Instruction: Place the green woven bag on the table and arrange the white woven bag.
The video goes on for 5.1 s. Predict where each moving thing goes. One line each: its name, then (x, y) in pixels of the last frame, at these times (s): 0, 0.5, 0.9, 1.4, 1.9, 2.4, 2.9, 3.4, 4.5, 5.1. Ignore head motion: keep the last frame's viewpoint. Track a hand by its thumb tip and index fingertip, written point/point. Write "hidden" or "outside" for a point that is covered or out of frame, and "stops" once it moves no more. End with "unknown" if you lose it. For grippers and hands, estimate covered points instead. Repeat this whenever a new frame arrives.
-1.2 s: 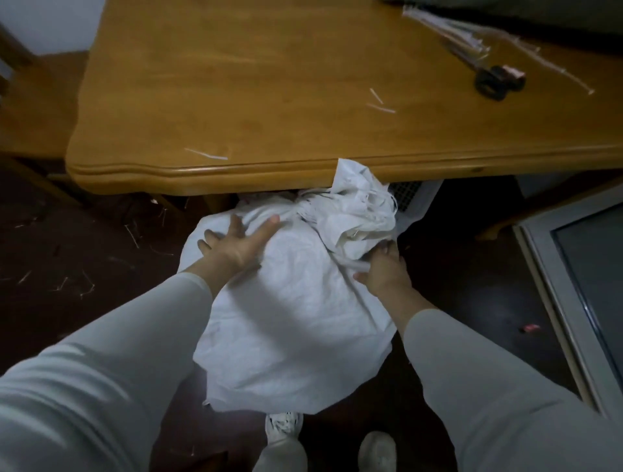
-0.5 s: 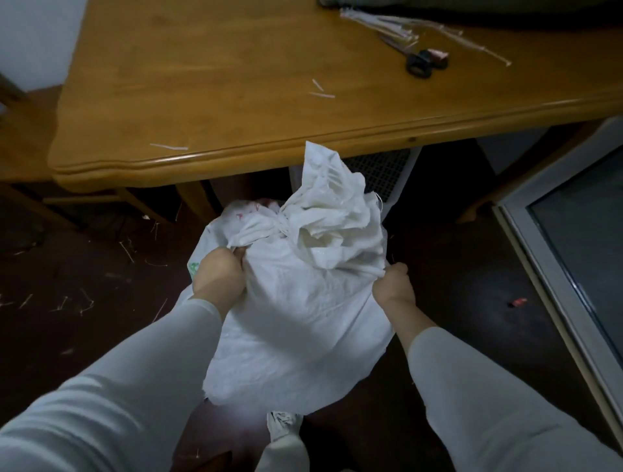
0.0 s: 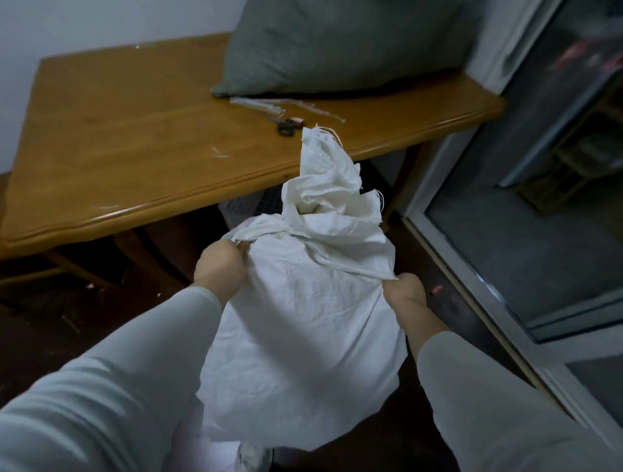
white woven bag: (304, 321) (506, 258) hidden hidden outside outside outside outside outside outside
left hand: (242, 240)/(231, 259) (366, 30)/(339, 69) unknown
right hand: (388, 284)/(385, 287) outside unknown

